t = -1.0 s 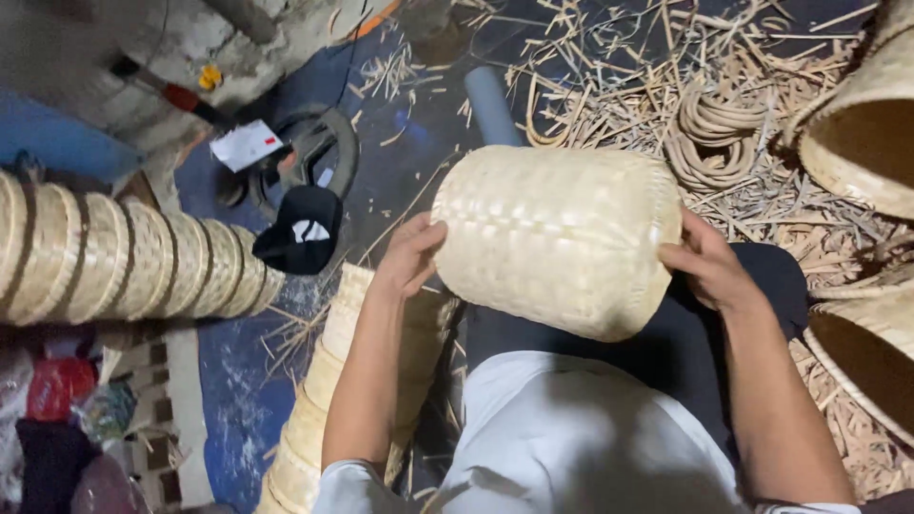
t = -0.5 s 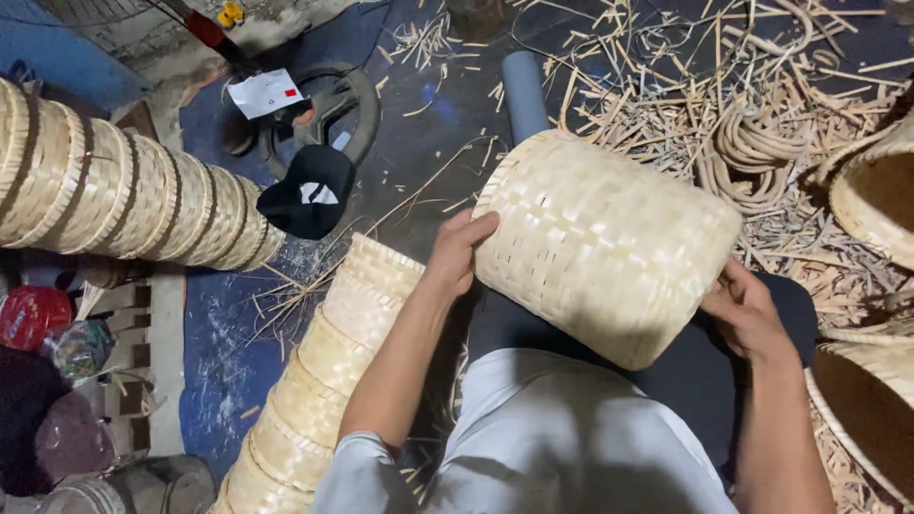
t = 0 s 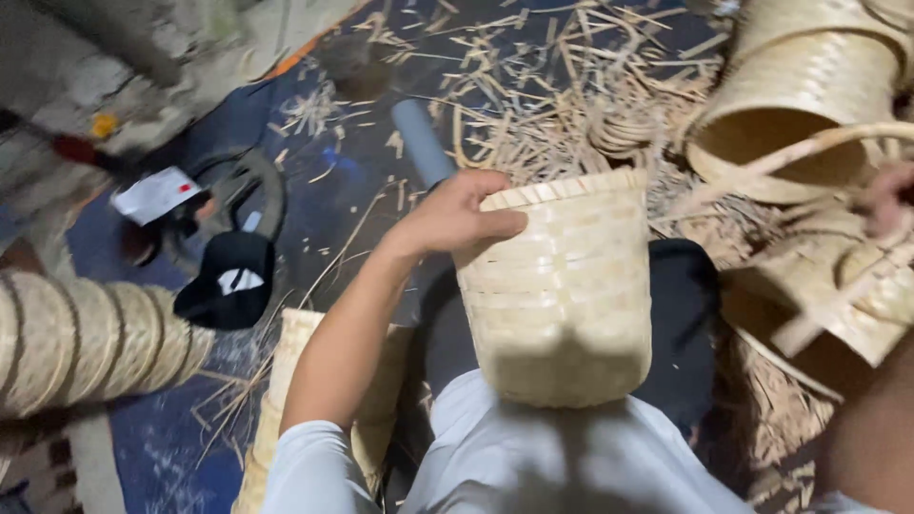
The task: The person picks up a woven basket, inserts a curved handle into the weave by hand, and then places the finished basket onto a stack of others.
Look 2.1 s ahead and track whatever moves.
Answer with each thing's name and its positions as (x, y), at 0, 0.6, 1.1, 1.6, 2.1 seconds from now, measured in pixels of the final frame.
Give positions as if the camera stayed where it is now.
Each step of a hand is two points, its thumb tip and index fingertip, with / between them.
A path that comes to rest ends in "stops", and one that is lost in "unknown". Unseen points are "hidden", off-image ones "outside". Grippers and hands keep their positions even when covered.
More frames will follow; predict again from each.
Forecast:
woven bamboo basket: (557, 290) (598, 295) (598, 296) (610, 300) (612, 303)
curved wrapped basket handle: (864, 133) (600, 192) (595, 195) (593, 201) (593, 204)
left hand: (523, 224)/(517, 219) (573, 231)/(575, 201) (583, 231)/(580, 198) (583, 263)/(583, 186) (587, 267)/(582, 189)
right hand: (869, 150)/(859, 122) (616, 169)/(605, 160) (611, 191)/(598, 175) (611, 193)/(602, 183) (611, 196)/(602, 184)

